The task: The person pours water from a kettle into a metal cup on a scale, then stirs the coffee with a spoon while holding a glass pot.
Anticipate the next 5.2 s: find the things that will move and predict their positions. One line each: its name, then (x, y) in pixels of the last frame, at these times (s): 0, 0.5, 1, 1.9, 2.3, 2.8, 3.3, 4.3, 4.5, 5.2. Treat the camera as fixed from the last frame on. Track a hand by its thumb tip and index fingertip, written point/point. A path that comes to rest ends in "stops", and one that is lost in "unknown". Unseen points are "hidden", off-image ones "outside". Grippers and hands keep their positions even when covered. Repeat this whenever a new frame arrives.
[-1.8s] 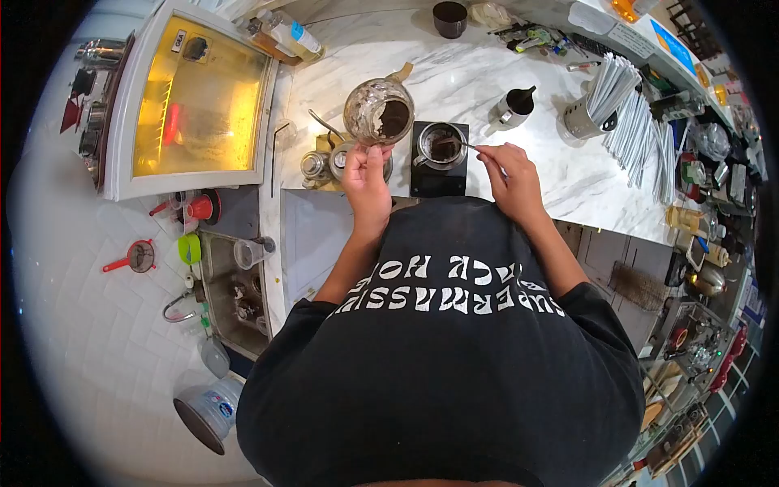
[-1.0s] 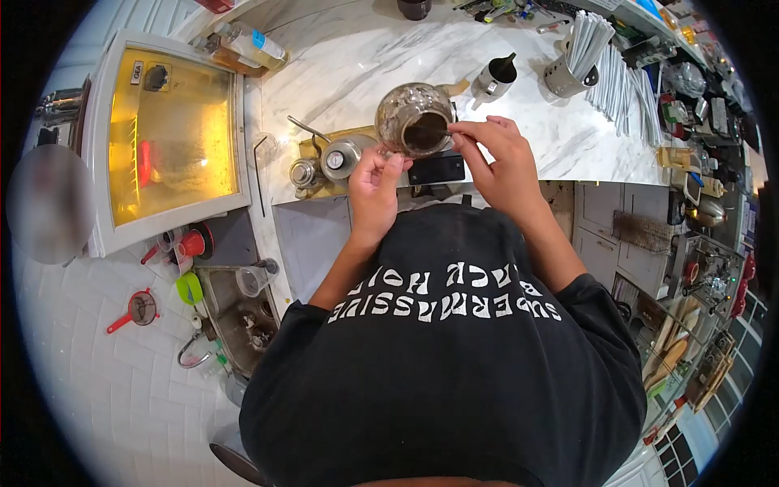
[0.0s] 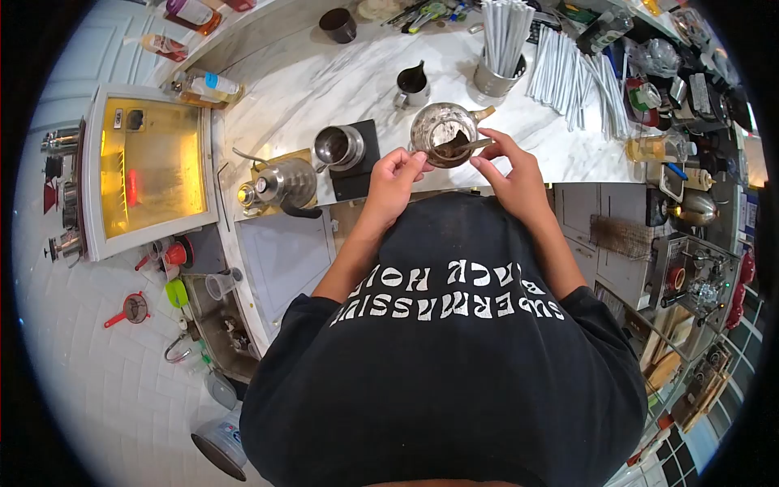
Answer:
glass pot with coffee grounds: (443, 134) (478, 129) (479, 134) (466, 139) stops
metal scooping spoon: (467, 146) (497, 128) (494, 130) (476, 129) stops
steel gooseneck kettle: (287, 184) (287, 184) (287, 184) (287, 184) (287, 184) (287, 184) (288, 182) (292, 185) (304, 188) (302, 222)
left hand: (420, 155)/(415, 171) (464, 140)/(459, 153) (465, 144)/(461, 157) (448, 159)/(439, 165) (356, 202)/(356, 201) (260, 238)/(265, 234) (258, 238)/(261, 236) (254, 235)/(257, 234) (256, 233)/(259, 232) (269, 229)/(273, 228)
right hand: (475, 162)/(482, 132) (520, 153)/(528, 126) (530, 142)/(533, 121) (494, 157)/(496, 134) (411, 185)/(418, 166) (298, 220)/(306, 201) (283, 213)/(294, 216) (289, 212)/(300, 220) (304, 217)/(313, 225) (312, 255)/(323, 264)

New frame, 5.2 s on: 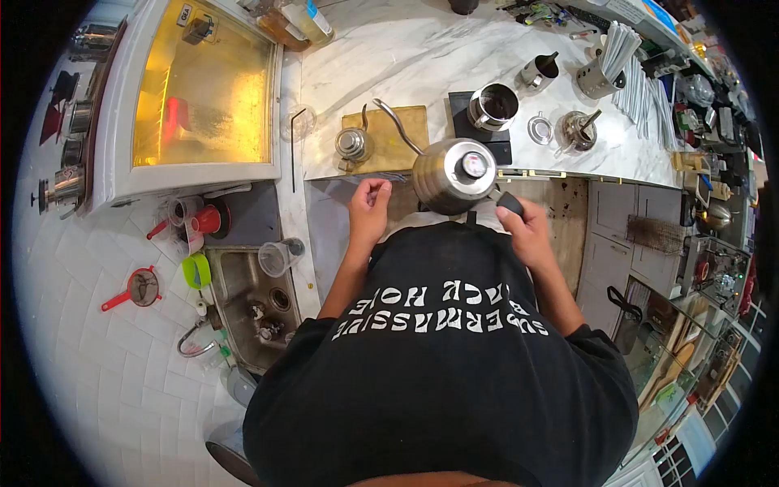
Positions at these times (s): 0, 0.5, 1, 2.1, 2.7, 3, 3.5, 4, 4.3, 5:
steel gooseneck kettle: (454, 175) (555, 190) (582, 180) (597, 165) (584, 176) (577, 181) (574, 189) (579, 194) (578, 200) (583, 192)
left hand: (385, 184)/(387, 184) (458, 173)/(443, 157) (485, 169)/(464, 130) (483, 160)/(462, 120) (483, 149)/(453, 116) (487, 113)/(478, 105) (486, 111)/(478, 108) (485, 110)/(476, 107) stops
right hand: (497, 210)/(501, 222) (600, 236)/(604, 252) (622, 214)/(622, 230) (636, 185)/(638, 204) (617, 192)/(618, 212) (608, 196)/(608, 217) (605, 209)/(605, 231) (610, 217)/(606, 237) (606, 220)/(603, 245) (615, 213)/(610, 235)

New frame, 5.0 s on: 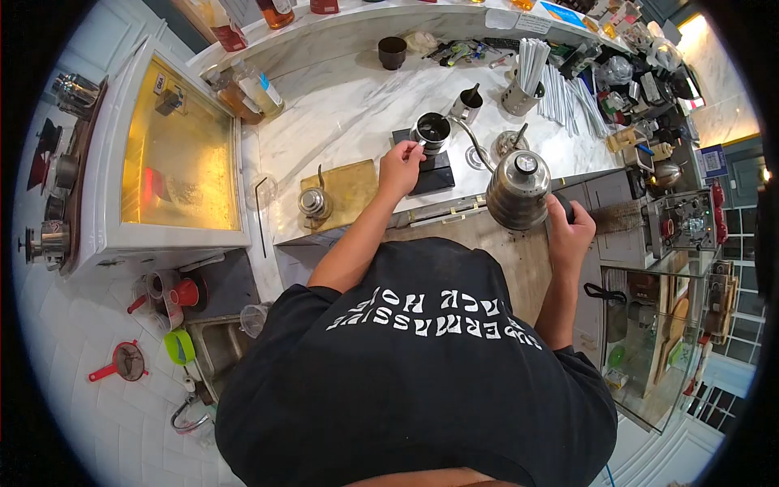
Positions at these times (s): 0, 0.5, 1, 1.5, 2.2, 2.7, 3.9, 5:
steel gooseneck kettle: (520, 190) (514, 192) (519, 192) (515, 190) (514, 195) (518, 198) (512, 191) (528, 167)
right hand: (552, 195)/(554, 216) (544, 196)/(549, 217) (548, 197)/(551, 215) (546, 195)/(548, 212) (544, 199)/(547, 217) (544, 201)/(548, 219) (538, 194)/(542, 213) (549, 171)/(559, 189)

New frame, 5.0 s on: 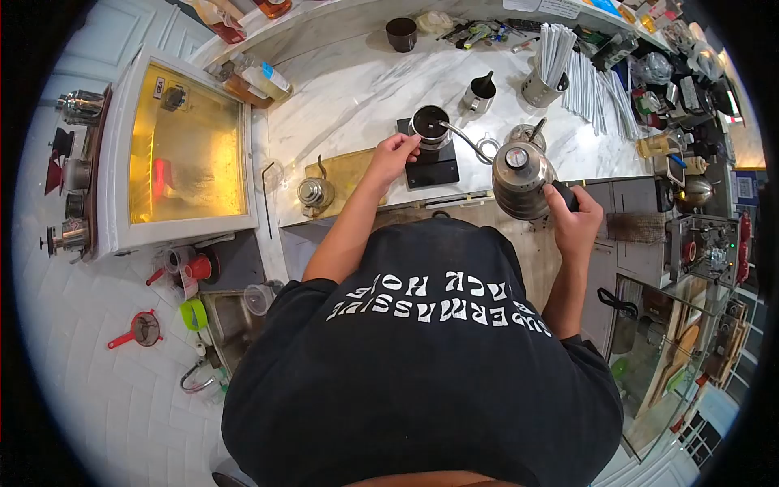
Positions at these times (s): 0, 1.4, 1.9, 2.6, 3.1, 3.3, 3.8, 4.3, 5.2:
steel gooseneck kettle: (525, 179) (535, 150) (533, 160) (533, 157) (529, 159) (534, 156) (530, 159) (525, 153) (536, 151)
right hand: (548, 186)/(559, 207) (560, 159)/(574, 175) (559, 165)/(572, 179) (558, 161)/(570, 176) (556, 163)/(569, 178) (559, 161)/(573, 177) (554, 162)/(569, 177) (550, 157)/(565, 171) (559, 156)/(572, 169)

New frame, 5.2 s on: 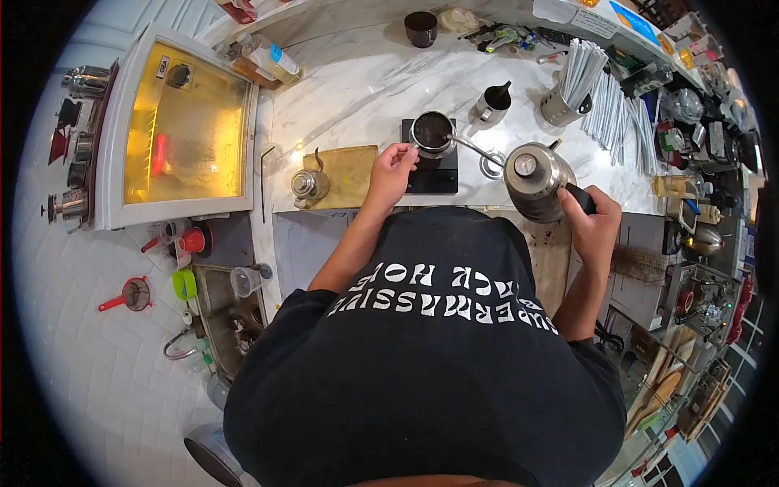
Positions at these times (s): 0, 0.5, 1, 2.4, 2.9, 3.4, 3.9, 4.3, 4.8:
steel gooseneck kettle: (538, 181) (531, 186) (528, 185) (526, 186) (523, 183) (529, 176) (532, 189) (523, 185) (503, 191)
left hand: (414, 149)/(417, 151) (414, 148)/(417, 150) (414, 148)/(417, 150) (414, 150)/(415, 148) (412, 149)/(415, 148) (412, 149)/(415, 148) (412, 150)/(415, 148) (411, 149)/(413, 147) (393, 165)/(394, 156)
right hand: (562, 192)/(574, 208) (557, 196)/(569, 212) (555, 194)/(567, 211) (551, 196)/(563, 213) (550, 192)/(560, 210) (554, 188)/(563, 205) (557, 199)/(568, 217) (556, 193)/(565, 214) (550, 209)/(551, 223)

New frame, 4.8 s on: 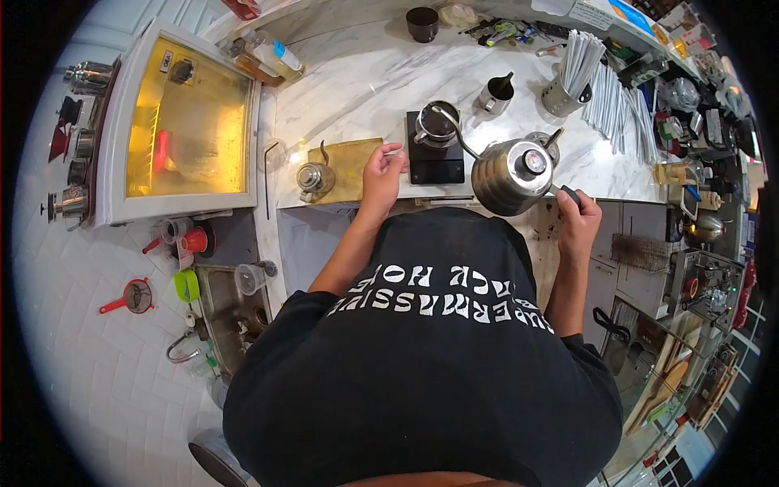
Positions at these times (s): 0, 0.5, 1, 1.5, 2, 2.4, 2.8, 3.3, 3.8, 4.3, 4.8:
steel gooseneck kettle: (511, 177) (428, 204) (370, 182) (357, 166) stops
left hand: (401, 154)/(402, 146) (317, 206)/(321, 200) (279, 246)/(284, 240) (260, 258)/(267, 250) (256, 263)/(264, 255) (259, 259)/(266, 251) (255, 242)/(261, 233) (372, 191)/(377, 181) (466, 171)/(467, 165) (462, 176)/(460, 170) (460, 171)/(458, 164)
right hand: (559, 192)/(560, 206) (469, 220)/(473, 237) (390, 203)/(391, 219) (367, 184)/(369, 203) (358, 184)/(360, 202) (358, 188)/(362, 204) (389, 194)/(395, 195) (498, 171)/(503, 167) (533, 106)/(535, 102) (506, 81)/(505, 79) (528, 87)/(529, 88)

